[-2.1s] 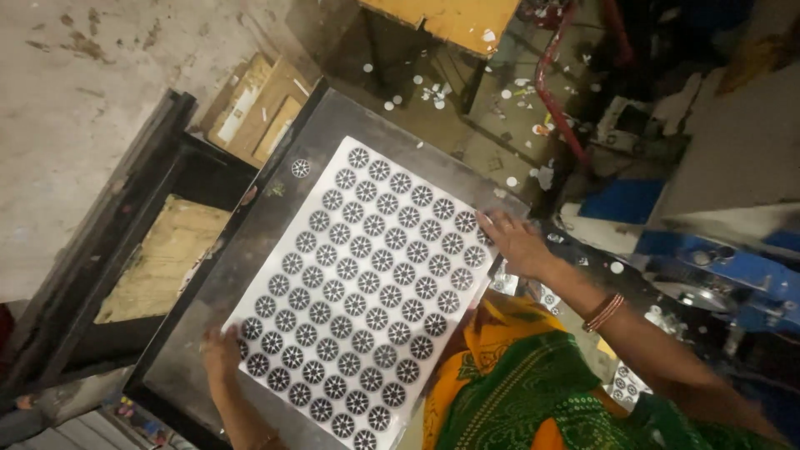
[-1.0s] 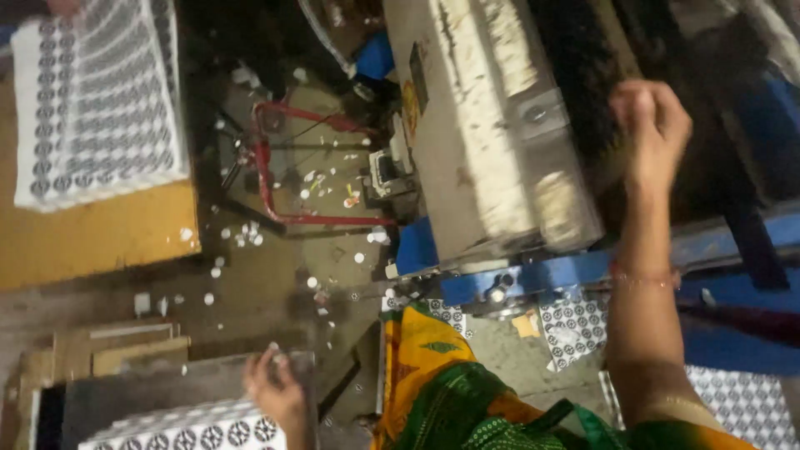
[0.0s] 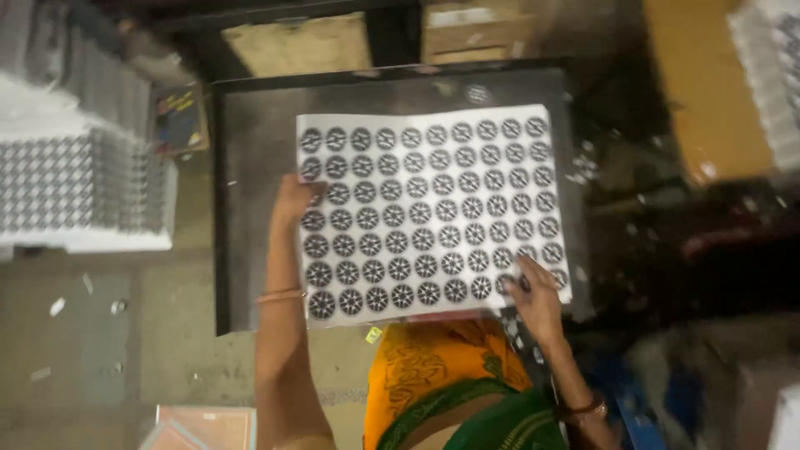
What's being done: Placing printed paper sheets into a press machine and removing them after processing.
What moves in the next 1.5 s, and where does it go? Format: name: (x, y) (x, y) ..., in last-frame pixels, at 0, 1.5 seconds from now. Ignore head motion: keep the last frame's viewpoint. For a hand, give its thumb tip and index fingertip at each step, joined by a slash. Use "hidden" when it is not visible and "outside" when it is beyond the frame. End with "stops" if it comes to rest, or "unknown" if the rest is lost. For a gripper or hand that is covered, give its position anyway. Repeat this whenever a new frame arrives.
wheel-printed sheet: (431, 212) (506, 196)
left hand: (323, 181)/(320, 175) (583, 299)/(588, 284)
right hand: (511, 283)/(521, 259) outside

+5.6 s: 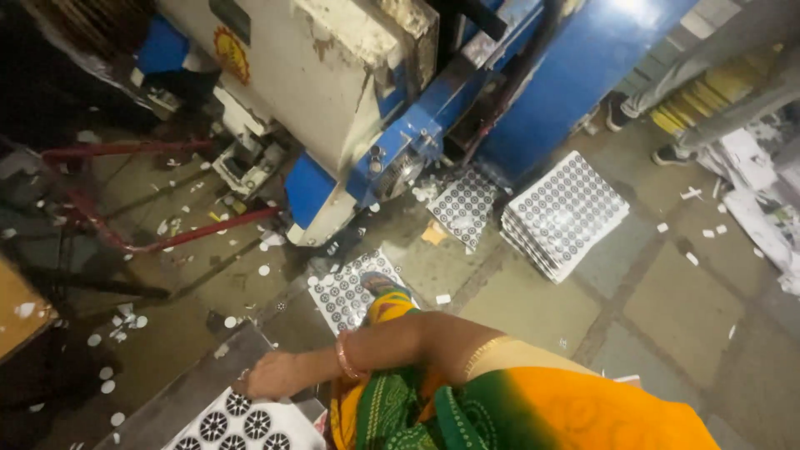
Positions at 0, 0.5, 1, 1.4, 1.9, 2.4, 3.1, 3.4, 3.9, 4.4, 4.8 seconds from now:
wheel-printed sheet: hidden hidden (230, 30) (207, 301) outside outside outside outside outside hidden hidden
wheel-printed sheet: hidden hidden hidden (33, 188) (33, 188) hidden hidden hidden (159, 292) outside outside
right hand: (267, 395)/(258, 388) (303, 316)/(295, 314) (284, 50)/(288, 44) (212, 395)/(204, 374) outside (256, 414)/(203, 421) (296, 275)/(290, 272) outside/(302, 7) (242, 392)/(226, 378) outside (269, 404)/(194, 412)

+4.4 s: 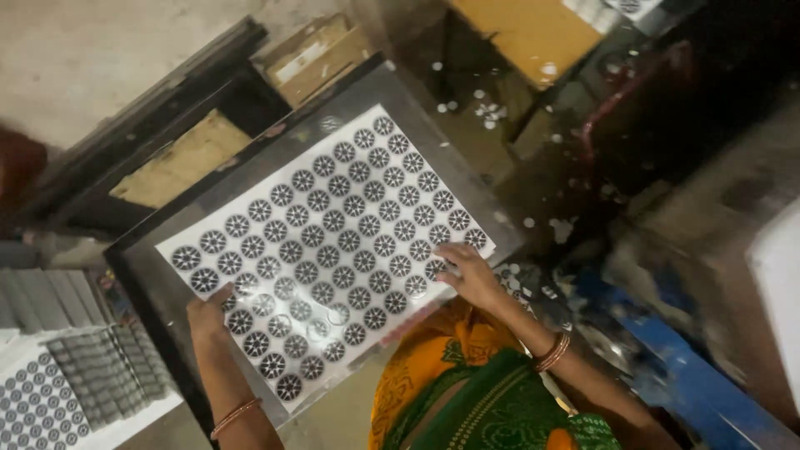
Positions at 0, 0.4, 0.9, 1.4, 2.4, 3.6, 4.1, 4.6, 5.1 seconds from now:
wheel-printed sheet: (325, 250) (342, 246) (336, 249) (318, 237) hidden hidden hidden hidden hidden
wheel-printed sheet: hidden hidden hidden hidden (317, 248) (332, 235) (332, 235) (332, 235) hidden
wheel-printed sheet: hidden hidden hidden hidden hidden hidden outside (598, 189) (327, 252)
left hand: (229, 287)/(222, 275) (219, 245)/(211, 236) (250, 227)/(231, 227) (435, 224)/(430, 208) (242, 296)/(237, 285) (276, 219)/(256, 208) (530, 230)/(527, 213) (476, 206)/(475, 200) (226, 311)/(225, 319)
right hand: (440, 275)/(433, 249) (491, 274)/(493, 215) (488, 271)/(504, 231) outside (440, 270)/(435, 251) (582, 267)/(591, 253) outside (538, 268)/(543, 237) (439, 284)/(435, 262)

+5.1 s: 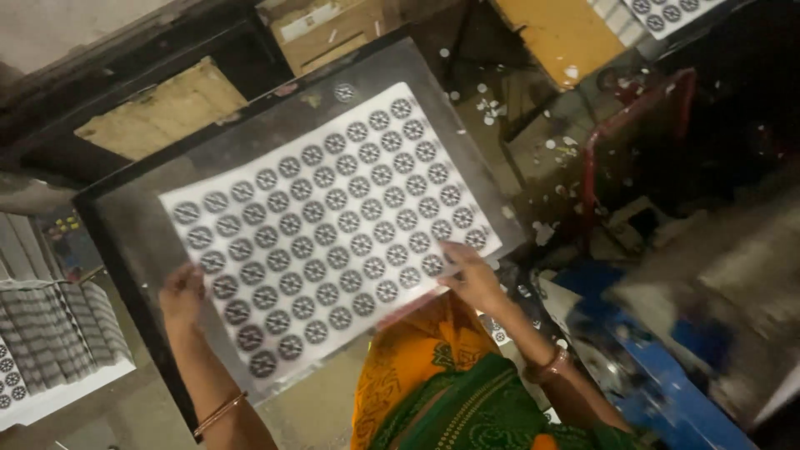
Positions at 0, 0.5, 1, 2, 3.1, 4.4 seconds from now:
wheel-printed sheet: (331, 231) (338, 209) (423, 224) (423, 224) hidden hidden
wheel-printed sheet: hidden hidden hidden (613, 195) (364, 243) (373, 257)
wheel-printed sheet: hidden hidden hidden outside hidden (691, 256)
left hand: (201, 280)/(199, 288) (210, 192)/(208, 195) (387, 214)/(379, 197) (431, 214)/(432, 208) (212, 218)/(196, 233) (523, 248)/(522, 238)
right hand: (438, 280)/(436, 257) (476, 255)/(495, 211) (579, 315)/(576, 311) (555, 293)/(549, 271) (490, 276)/(510, 235) (560, 316)/(571, 287)

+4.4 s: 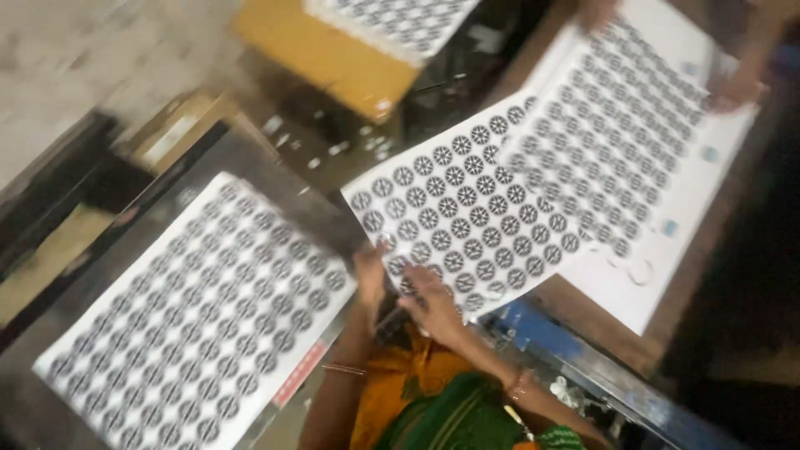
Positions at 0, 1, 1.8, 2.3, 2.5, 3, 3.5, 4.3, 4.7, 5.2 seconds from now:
wheel-printed sheet: (469, 206) (229, 334) (293, 237) (293, 237) (293, 237) hidden hidden hidden hidden hidden
wheel-printed sheet: (606, 131) hidden hidden (564, 203) (446, 213) (141, 364) (153, 338) (197, 338) stops
wheel-printed sheet: hidden hidden hidden (627, 106) (627, 106) hidden hidden hidden (581, 215) (261, 305)
left hand: (383, 251)/(383, 242) (96, 357)/(100, 360) (388, 259)/(378, 242) (446, 253)/(451, 246) (349, 244)/(335, 244) (105, 411)/(104, 409) (91, 348)/(90, 342) (409, 278)/(405, 260) (453, 268)/(453, 259) (144, 357)/(138, 348)
right hand: (400, 300)/(405, 271) (376, 301)/(374, 257) outside/(788, 323) (458, 253)/(476, 236) (411, 289)/(413, 260) (321, 328)/(314, 293) (373, 294)/(369, 248) outside (518, 226)/(528, 219) (351, 309)/(347, 292)

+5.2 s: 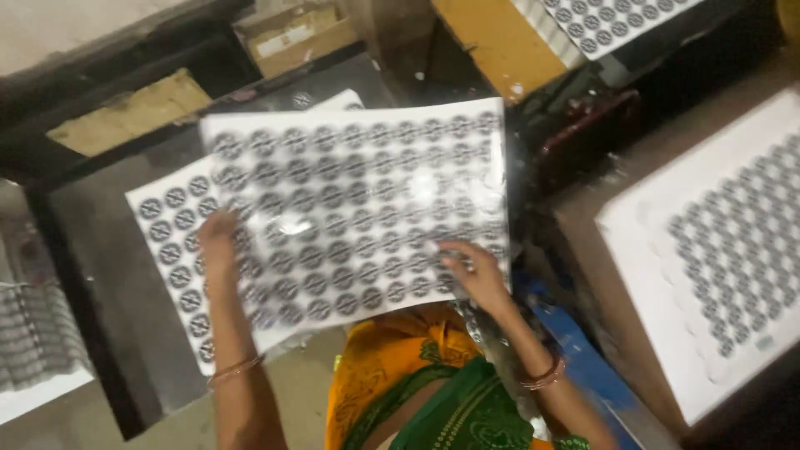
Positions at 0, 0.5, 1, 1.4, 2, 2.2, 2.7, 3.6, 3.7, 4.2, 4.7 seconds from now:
wheel-printed sheet: (362, 219) (308, 242) (303, 213) (301, 217) (301, 217) (301, 217) hidden hidden hidden hidden hidden
wheel-printed sheet: (744, 238) hidden hidden hidden (722, 252) (585, 216) (300, 246) (314, 228) stops
wheel-printed sheet: hidden hidden hidden hidden outside outside outside outside outside outside (667, 236)
left hand: (229, 221)/(225, 212) (176, 232)/(145, 226) (188, 205)/(174, 194) (446, 235)/(442, 214) (538, 272)/(539, 261) (471, 217)/(466, 217) (197, 267)/(198, 260) (274, 202)/(248, 191) (356, 206)/(349, 193) (537, 259)/(540, 243) (469, 212)/(464, 212)
right hand: (438, 258)/(435, 243) (449, 284)/(442, 227) (447, 263)/(454, 233) (657, 362)/(654, 357) (604, 257)/(649, 246) (493, 274)/(517, 243) (404, 277)/(405, 250) (483, 275)/(496, 253) (517, 293)/(516, 284) outside (506, 275)/(515, 248)

